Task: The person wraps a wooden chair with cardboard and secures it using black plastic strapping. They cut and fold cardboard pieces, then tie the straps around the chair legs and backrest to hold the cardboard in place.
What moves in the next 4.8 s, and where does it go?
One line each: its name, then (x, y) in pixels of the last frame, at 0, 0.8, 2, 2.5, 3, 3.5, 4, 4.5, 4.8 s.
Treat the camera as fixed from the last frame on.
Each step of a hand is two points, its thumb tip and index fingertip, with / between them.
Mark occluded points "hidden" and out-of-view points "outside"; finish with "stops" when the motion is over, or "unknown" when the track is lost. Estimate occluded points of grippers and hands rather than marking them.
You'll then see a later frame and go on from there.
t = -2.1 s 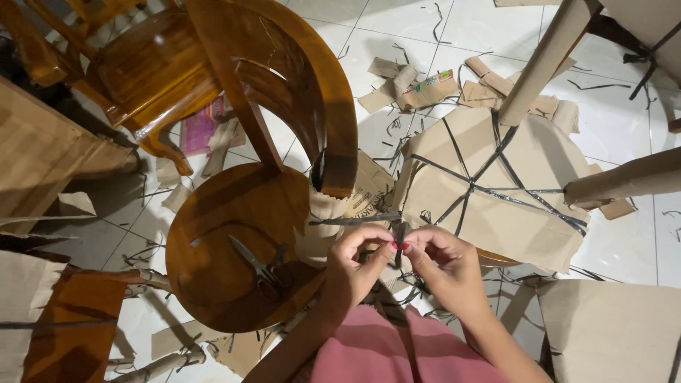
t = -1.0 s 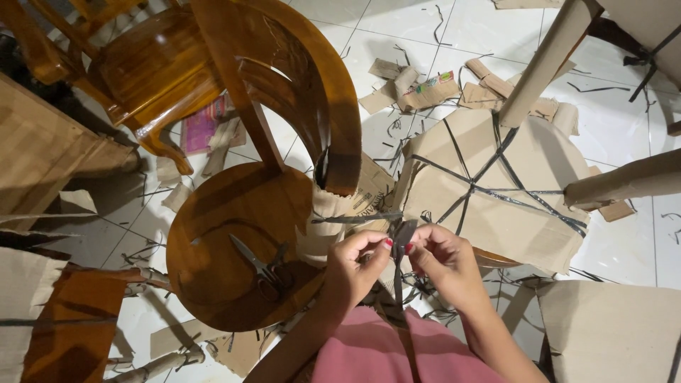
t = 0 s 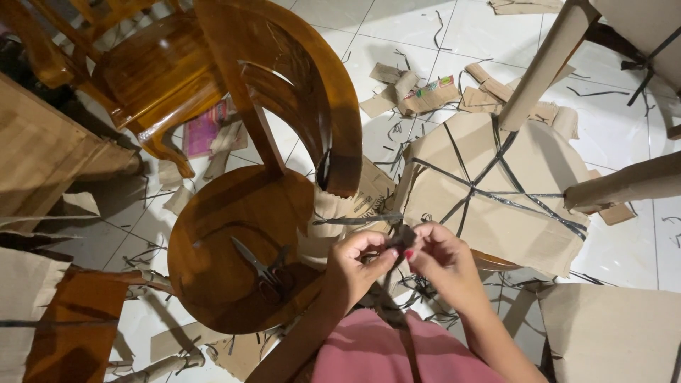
black plastic strap: (401, 245) (407, 236) (429, 238) (459, 237) (509, 254) (454, 218) (400, 226) (398, 243) (385, 235)
black plastic strap: hidden hidden (392, 251) (385, 265) (375, 243) (375, 236) (379, 245) (344, 266) (249, 260)
left hand: (397, 252)/(393, 244) (396, 242)/(393, 237) (407, 270)/(395, 235) (371, 270)/(366, 277) (369, 239)/(372, 247) (378, 226)/(375, 226) (391, 237)/(394, 235) (327, 277)/(338, 271) (242, 258)/(239, 264)
right hand: (410, 253)/(407, 247) (407, 241)/(411, 246) (423, 244)/(431, 256) (475, 231)/(478, 243) (551, 227)/(547, 236) (438, 227)/(448, 238) (399, 235)/(397, 230) (398, 252)/(383, 245) (392, 247)/(376, 241)

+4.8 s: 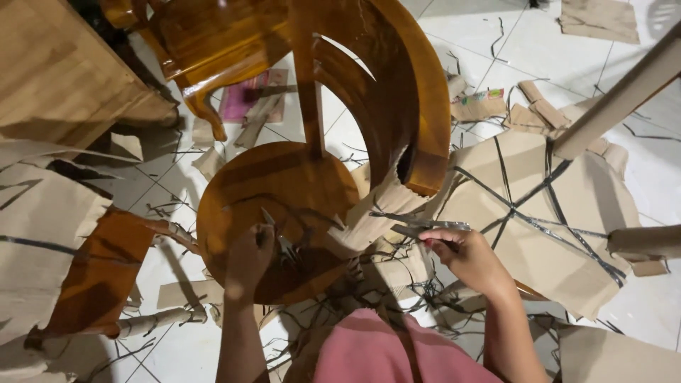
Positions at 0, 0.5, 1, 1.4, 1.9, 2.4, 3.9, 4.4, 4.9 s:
black plastic strap: (426, 235) (439, 230) (465, 239) (457, 248) (463, 238) (462, 253) (366, 218) (365, 222) (368, 226)
black plastic strap: (273, 232) (302, 215) stops
left hand: (273, 227)/(267, 232) (315, 215)/(304, 202) (464, 240)/(454, 234) (454, 241)/(450, 243) (448, 246)/(450, 245) (422, 242)/(425, 261) (364, 227)/(353, 209) (366, 229)/(361, 209) (366, 228)/(364, 211)
right hand: (431, 248)/(415, 239) (457, 249)/(445, 233) (460, 254)/(469, 245) (463, 252)/(464, 240) (462, 246)/(461, 256) (474, 233)/(470, 234) (429, 203)/(431, 201) (432, 198)/(433, 193) (437, 208)/(438, 204)

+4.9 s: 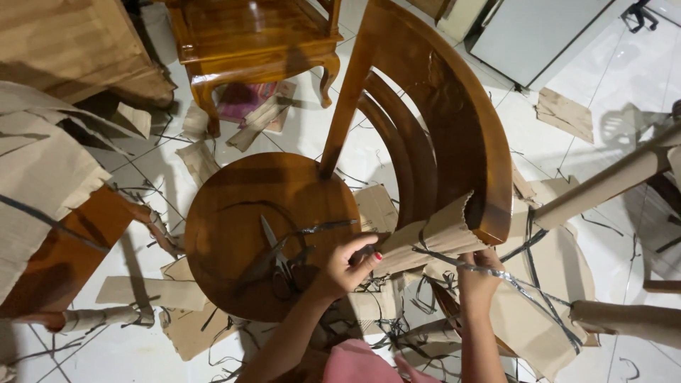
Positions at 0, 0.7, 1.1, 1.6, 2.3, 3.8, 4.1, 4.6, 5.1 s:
black plastic strap: (375, 259) (375, 261) (363, 254) (393, 285) (391, 274) (405, 287) (405, 279) (390, 272) (393, 280)
left hand: (377, 261)/(377, 244) (385, 233)/(370, 195) (352, 218)/(362, 226) (390, 294)/(395, 295) (339, 248)/(342, 237) (397, 282)/(403, 282) (396, 282)/(394, 285) (386, 281)/(388, 276) (389, 281)/(387, 286)
right hand: (441, 254)/(442, 250) (427, 244)/(428, 244) (427, 254)/(428, 255) (397, 287)/(401, 268) (401, 283)/(393, 282) (404, 298)/(418, 289) (410, 294)/(410, 289) (407, 286)/(393, 278) (401, 287)/(396, 287)

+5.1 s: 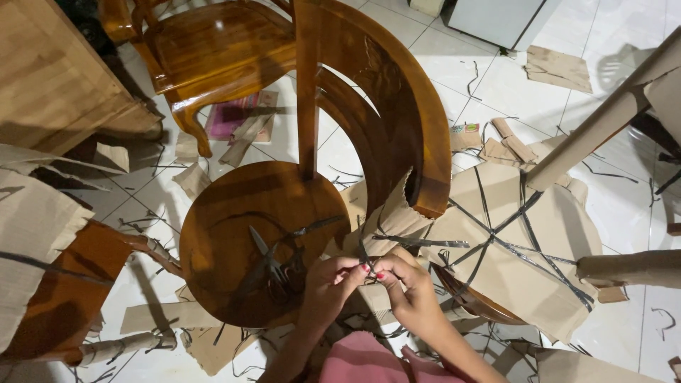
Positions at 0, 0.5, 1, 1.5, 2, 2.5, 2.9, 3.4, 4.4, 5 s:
black plastic strap: (368, 266) (369, 262) (373, 258) (370, 252) (368, 251) (374, 260) (368, 260) (368, 259) stops
left hand: (364, 268)/(365, 274) (341, 252)/(340, 252) (341, 223)/(344, 232) (341, 218)/(338, 233) (353, 246)/(352, 241) (372, 255)/(368, 255) (366, 254)/(361, 265) (359, 251)/(363, 254) (359, 270)/(370, 260) (365, 270)/(355, 252)
right hand: (378, 272)/(371, 273) (397, 267)/(389, 273) (408, 269)/(399, 281) (410, 263)/(397, 281) (398, 261)/(391, 275) (389, 269)/(385, 275) (375, 282)/(374, 288) (382, 268)/(378, 261) (375, 260)/(372, 252) (374, 261)/(365, 258)

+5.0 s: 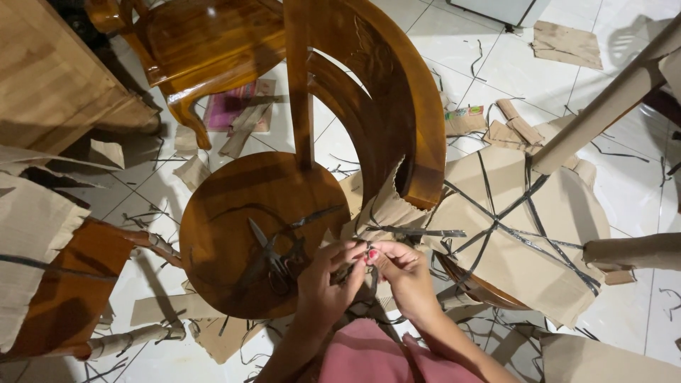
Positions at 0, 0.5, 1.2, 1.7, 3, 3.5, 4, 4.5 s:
thin black plastic strap: hidden hidden hidden hidden hidden hidden (297, 242) (325, 265)
left hand: (362, 264)/(351, 246) (361, 257)/(346, 226) (354, 249)/(355, 249) (340, 241)/(346, 262) (347, 224)/(349, 232) (290, 231)/(295, 224) (303, 248)/(308, 229) (317, 260)/(318, 265)
right hand: (372, 253)/(362, 251) (373, 257)/(368, 247) (375, 253)/(369, 249) (379, 259)/(371, 254) (393, 255)/(385, 256) (374, 308)/(374, 308) (368, 317)/(368, 312) (352, 298)/(338, 279)

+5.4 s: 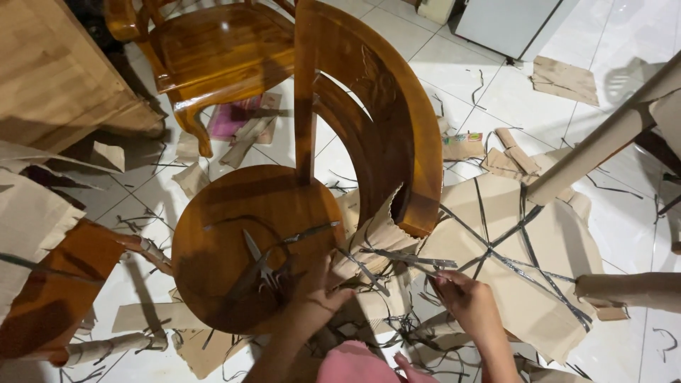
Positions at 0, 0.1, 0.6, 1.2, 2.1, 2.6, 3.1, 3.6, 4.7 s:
thin black plastic strap: (410, 265) (409, 264) (360, 274) (344, 270) (349, 291) (347, 295) (343, 288) stops
left hand: (354, 292)/(331, 254) (358, 288)/(340, 250) (359, 276)/(342, 246) (331, 254)/(339, 241) (338, 286)/(348, 287) (339, 305)/(350, 289) (337, 294)/(343, 292) (336, 295)/(334, 261) (301, 266)/(303, 280)
right hand: (442, 284)/(433, 280) (434, 284)/(431, 271) (370, 272)/(371, 286) (363, 272)/(363, 284) (359, 311)/(352, 313) (344, 315)/(340, 314) (348, 297)/(343, 297) (349, 292)/(344, 291) (359, 295)/(361, 300)

